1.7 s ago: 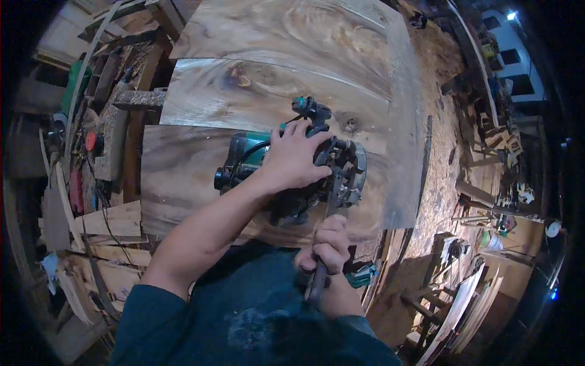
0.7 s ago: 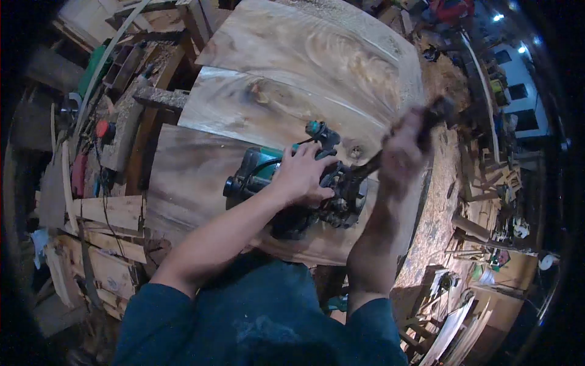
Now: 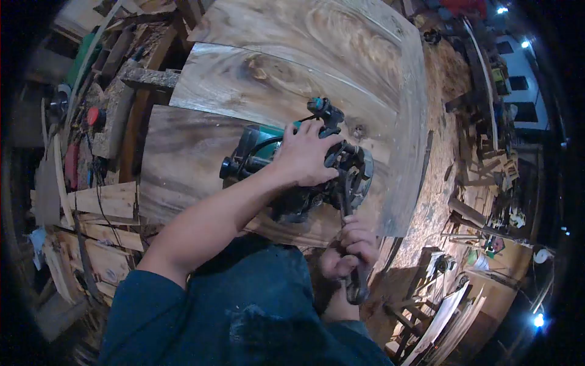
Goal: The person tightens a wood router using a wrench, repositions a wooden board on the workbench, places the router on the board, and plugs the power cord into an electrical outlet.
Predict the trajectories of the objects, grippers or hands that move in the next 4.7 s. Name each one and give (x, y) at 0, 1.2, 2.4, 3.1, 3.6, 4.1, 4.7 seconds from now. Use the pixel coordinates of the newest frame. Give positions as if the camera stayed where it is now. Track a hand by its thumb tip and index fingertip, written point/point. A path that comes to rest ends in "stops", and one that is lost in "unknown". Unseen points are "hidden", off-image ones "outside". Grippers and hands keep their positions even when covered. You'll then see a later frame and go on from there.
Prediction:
long dark metal wrench: (348, 224) (423, 187) (345, 230) (338, 226) (374, 210) (374, 131) (408, 175)
right hand: (354, 265)/(350, 249) (482, 183)/(454, 182) (340, 251)/(339, 251) (325, 266)/(331, 252) (398, 211)/(386, 212) (385, 91)/(377, 104) (470, 164)/(442, 170)

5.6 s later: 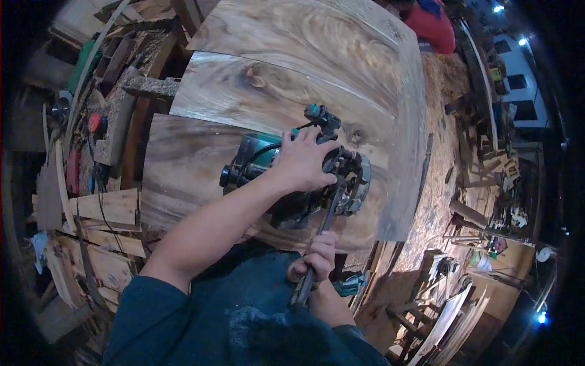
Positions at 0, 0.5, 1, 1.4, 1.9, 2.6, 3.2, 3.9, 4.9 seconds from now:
long dark metal wrench: (323, 233) (377, 154) (408, 145) (363, 231) (336, 223) (368, 121) (405, 225) (353, 236) (364, 129)
teal and black wood router: (296, 177) (297, 176) (297, 176) (298, 177) (318, 173) (314, 178) (309, 175) (299, 175) (298, 174)
right hand: (291, 264)/(308, 257) (386, 133)/(378, 136) (475, 120)/(437, 107) (392, 282)/(381, 245) (297, 253)/(315, 250) (378, 84)/(373, 97) (401, 231)/(400, 219) (343, 285)/(350, 262) (373, 86)/(365, 105)

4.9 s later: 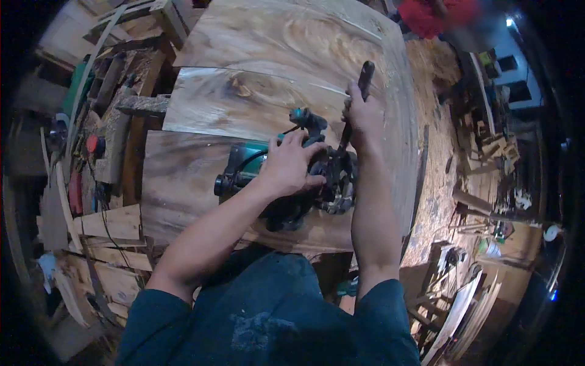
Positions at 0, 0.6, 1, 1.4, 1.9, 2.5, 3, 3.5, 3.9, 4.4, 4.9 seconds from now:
long dark metal wrench: (348, 126) (384, 208) (349, 228) (334, 226) (360, 172) (362, 129) (356, 221) (342, 223) (347, 223) (350, 223) (338, 224)
right hand: (352, 83)/(346, 103) (442, 231)/(415, 223) (361, 259)/(356, 244) (312, 260)/(325, 248) (356, 153)/(352, 162) (368, 74)/(363, 95) (362, 240)/(361, 226) (337, 260)/(345, 238) (345, 266)/(351, 241) (340, 268)/(343, 240) (331, 257)/(342, 237)

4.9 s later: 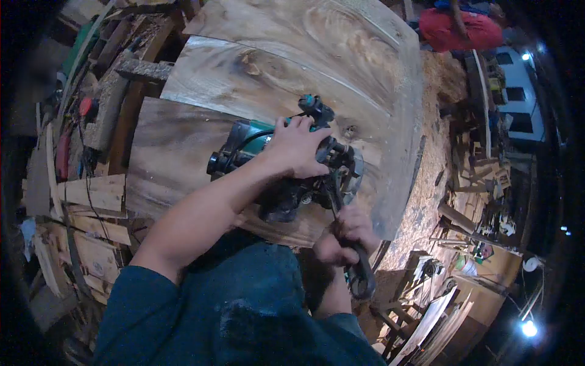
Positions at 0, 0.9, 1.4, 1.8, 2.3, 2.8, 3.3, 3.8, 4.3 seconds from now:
long dark metal wrench: (341, 222) (369, 196) (341, 221) (334, 221) (327, 225) (356, 213) (382, 132) (357, 104) (366, 96)
teal and black wood router: (288, 167) (289, 166) (286, 165) (288, 165) (289, 166) (289, 166) (293, 156) (298, 152) (297, 150)
left hand: (322, 172)/(327, 131) (322, 172)/(328, 130) (322, 172)/(328, 131) (323, 172)/(327, 131) (323, 170)/(328, 131) (322, 169)/(325, 130) (329, 159)/(325, 122) (334, 152)/(325, 122) (333, 151)/(323, 120)
right hand: (331, 256)/(342, 236) (382, 188)/(372, 184) (336, 262)/(336, 240) (322, 251)/(329, 235) (309, 250)/(314, 249) (353, 204)/(345, 212) (393, 94)/(382, 117) (362, 55)/(358, 76) (374, 42)/(369, 63)

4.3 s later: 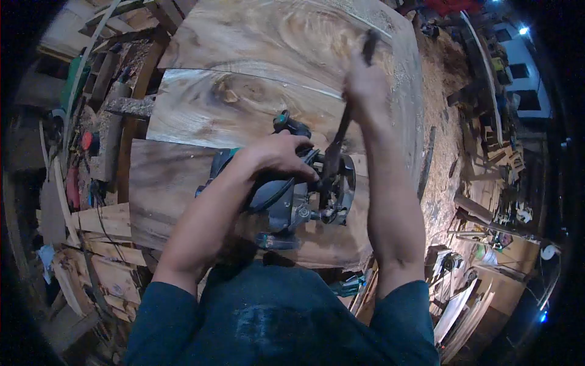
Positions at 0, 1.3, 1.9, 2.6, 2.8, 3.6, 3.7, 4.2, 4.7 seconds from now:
long dark metal wrench: (347, 114) (316, 226) (344, 192) (356, 128) (365, 129) (365, 183) (363, 178) (347, 168) (342, 125)
right hand: (349, 49)/(347, 74) (325, 270)/(332, 239) (377, 193)/(368, 186) (392, 70)/(367, 85) (417, 64)/(395, 80) (426, 156)/(417, 141) (404, 138)/(397, 130) (376, 132)/(367, 131) (353, 65)/(347, 91)

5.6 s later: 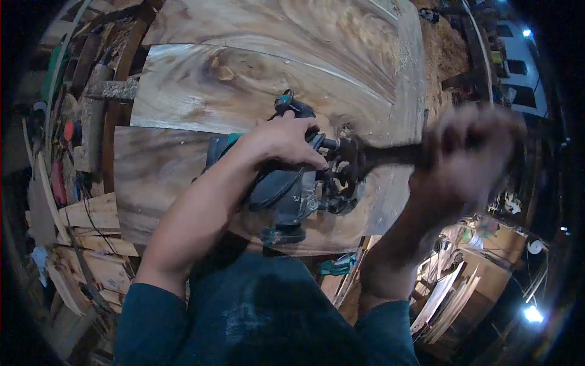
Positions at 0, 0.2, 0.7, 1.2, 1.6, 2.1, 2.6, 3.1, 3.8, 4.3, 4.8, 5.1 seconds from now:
long dark metal wrench: (411, 155) (377, 225) (334, 239) (327, 229) (343, 198) (356, 119) (352, 114) (346, 112) (338, 110) stops
right hand: (490, 134)/(450, 119) (435, 319)/(417, 268) (309, 314)/(335, 282) (297, 292)/(320, 274) (375, 264)/(359, 225) (374, 52)/(365, 84) (410, 37)/(362, 80) (368, 30)/(341, 62) (356, 27)/(342, 51) (358, 30)/(333, 62) (356, 32)/(331, 64) (353, 33)/(331, 63)

